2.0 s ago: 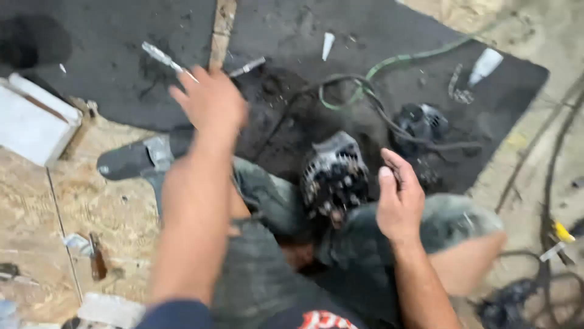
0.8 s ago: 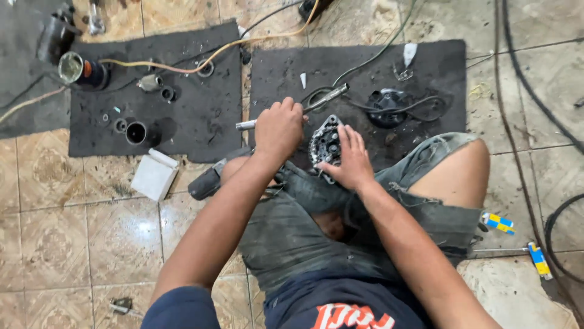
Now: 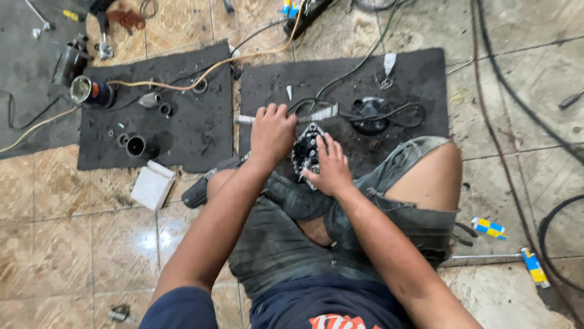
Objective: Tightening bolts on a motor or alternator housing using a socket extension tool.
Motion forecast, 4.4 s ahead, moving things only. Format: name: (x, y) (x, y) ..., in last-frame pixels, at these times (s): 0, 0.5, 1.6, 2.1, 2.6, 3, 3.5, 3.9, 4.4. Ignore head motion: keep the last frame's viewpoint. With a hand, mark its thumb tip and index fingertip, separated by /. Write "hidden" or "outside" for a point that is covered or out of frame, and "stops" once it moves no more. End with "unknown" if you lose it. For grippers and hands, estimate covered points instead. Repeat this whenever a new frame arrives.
chrome T-handle socket wrench: (287, 118) (311, 129) (308, 108) (299, 109) (304, 110) (303, 112) (303, 113) (298, 112) (303, 110)
alternator housing: (310, 155) (332, 155) (327, 128) (332, 135) (332, 133) (331, 132) (326, 139) stops
left hand: (293, 129)/(288, 123) (306, 119)/(306, 104) (324, 128)/(304, 110) (300, 107)/(308, 106) (301, 113)/(306, 106) (310, 126)/(303, 110) (299, 105)/(308, 108) (326, 128)/(294, 111) (302, 107)/(305, 96)
right hand: (305, 175)/(320, 139) (316, 136)/(315, 129) (313, 119)/(319, 113) (313, 122)/(314, 118) (312, 122)/(315, 116) (311, 123)/(311, 117) (311, 125)/(312, 120) (310, 126)/(311, 117) (314, 125)/(314, 122)

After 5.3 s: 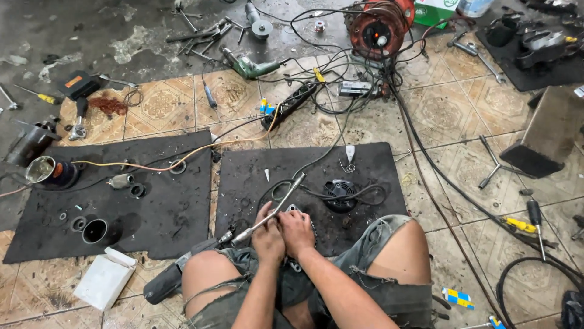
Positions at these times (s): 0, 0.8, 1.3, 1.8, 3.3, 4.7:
gray corded impact wrench: (178, 271) (178, 271) (178, 271) (178, 271) (153, 212) hidden
left hand: (272, 215)/(273, 204) (283, 215)/(278, 210) (272, 215)/(272, 196) (282, 199)/(256, 197) (177, 253)/(171, 258) (273, 225)/(263, 226)
right hand: (277, 224)/(278, 220) (281, 230)/(282, 228) (279, 226)/(277, 223) (281, 228)/(283, 227) (274, 225)/(274, 221) (276, 238)/(275, 233)

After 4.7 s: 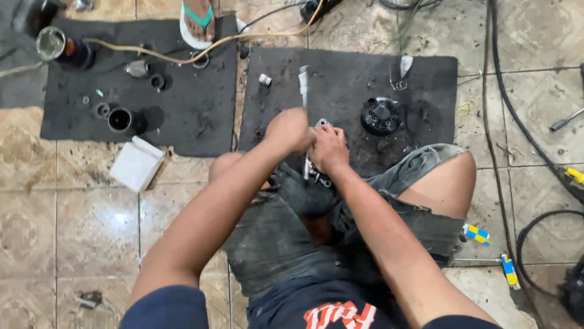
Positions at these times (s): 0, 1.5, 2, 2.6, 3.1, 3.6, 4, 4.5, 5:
chrome T-handle socket wrench: (305, 126) (309, 123) (298, 123) (300, 121) (307, 117) (273, 169) (265, 219) (274, 184) (293, 129)
alternator housing: (321, 153) (317, 156) (316, 158) (318, 155) (316, 156) (318, 166) (320, 163) (321, 163) (318, 154)
left hand: (311, 132)/(299, 132) (320, 135)/(325, 132) (294, 123)/(313, 127) (304, 120)/(294, 109) (314, 125)/(324, 115) (278, 176)/(271, 163) (273, 219)/(267, 212) (280, 184)/(279, 171) (295, 133)/(297, 122)
right hand: (311, 145)/(310, 139) (297, 159)/(308, 130) (302, 151)/(304, 133) (301, 152)/(307, 137) (295, 155)/(310, 133) (299, 150)/(315, 141) (302, 161)/(310, 141) (330, 141)/(351, 146) (302, 165)/(327, 129)

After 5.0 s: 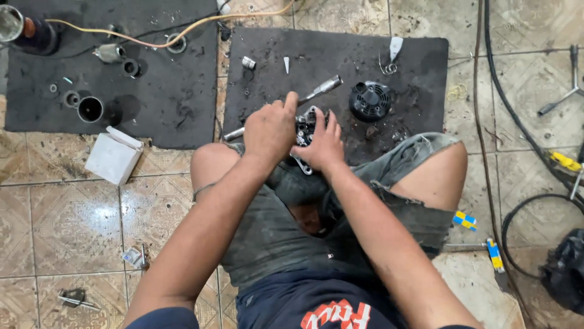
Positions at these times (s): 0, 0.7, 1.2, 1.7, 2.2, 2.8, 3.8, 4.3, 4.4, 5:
chrome T-handle socket wrench: (283, 110) (292, 102) (293, 98) (288, 108) (291, 108) (308, 111) (298, 118) (298, 116) (295, 119) (290, 122)
left hand: (285, 116)/(288, 104) (303, 110)/(294, 97) (301, 109)/(292, 103) (301, 126)/(302, 103) (302, 113)/(306, 114) (312, 116)/(317, 95) (299, 132)/(296, 113) (296, 109)/(299, 111) (298, 112)/(291, 108) (307, 134)/(303, 119)
right hand: (292, 149)/(319, 109) (295, 161)/(313, 114) (295, 139)/(302, 114) (299, 141)/(300, 124) (294, 141)/(301, 127) (298, 143)/(304, 133) (297, 134)/(300, 128) (298, 135)/(300, 126) (297, 134)/(300, 127) (302, 132)/(302, 123)

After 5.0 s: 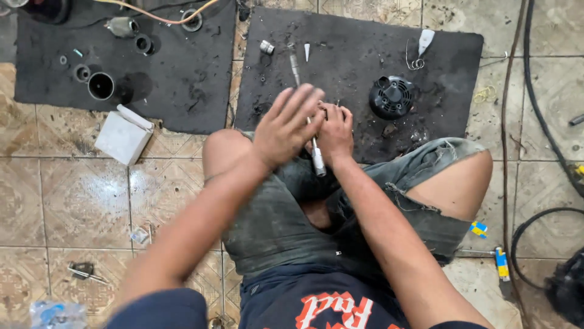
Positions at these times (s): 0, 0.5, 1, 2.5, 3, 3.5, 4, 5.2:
chrome T-handle socket wrench: (306, 114) (305, 110) (309, 101) (312, 115) (307, 125) (307, 119) (303, 106) (300, 100)
alternator housing: (324, 135) (321, 133) (323, 132) (326, 142) (327, 129) (325, 133) (322, 132) (322, 119)
left hand: (323, 129)/(320, 112) (308, 75)/(332, 88) (323, 108)/(322, 96) (333, 114)/(336, 107) (330, 125)/(332, 113) (310, 99)/(316, 111) (310, 107)/(298, 94) (313, 94)/(290, 72)
right hand: (315, 124)/(315, 114) (302, 137)/(315, 105) (305, 134)/(321, 107) (304, 142)/(323, 113) (322, 121)/(322, 108) (307, 149)/(313, 110) (315, 126)/(313, 106) (315, 126)/(315, 95)

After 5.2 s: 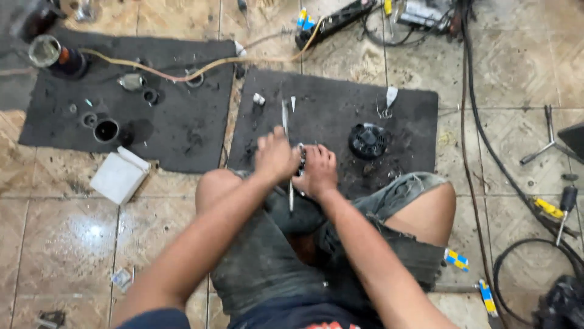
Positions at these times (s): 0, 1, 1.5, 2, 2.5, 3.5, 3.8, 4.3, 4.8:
chrome T-handle socket wrench: (288, 154) (293, 147) (293, 157) (293, 164) (293, 149) (295, 166) (295, 139) (290, 155) (291, 152)
left hand: (299, 148)/(280, 131) (294, 129)/(303, 147) (301, 153)/(289, 142) (302, 169)/(307, 161) (289, 130)/(310, 131) (311, 175)/(316, 166) (308, 152)/(302, 135) (293, 131)/(298, 152) (298, 156)/(291, 140)
right hand: (301, 175)/(301, 149) (294, 171)/(303, 149) (303, 176)/(298, 150) (302, 174)/(308, 151) (293, 178)/(305, 150) (302, 167)/(302, 151) (306, 150)/(311, 147) (295, 184)/(298, 158) (294, 179)/(300, 150)

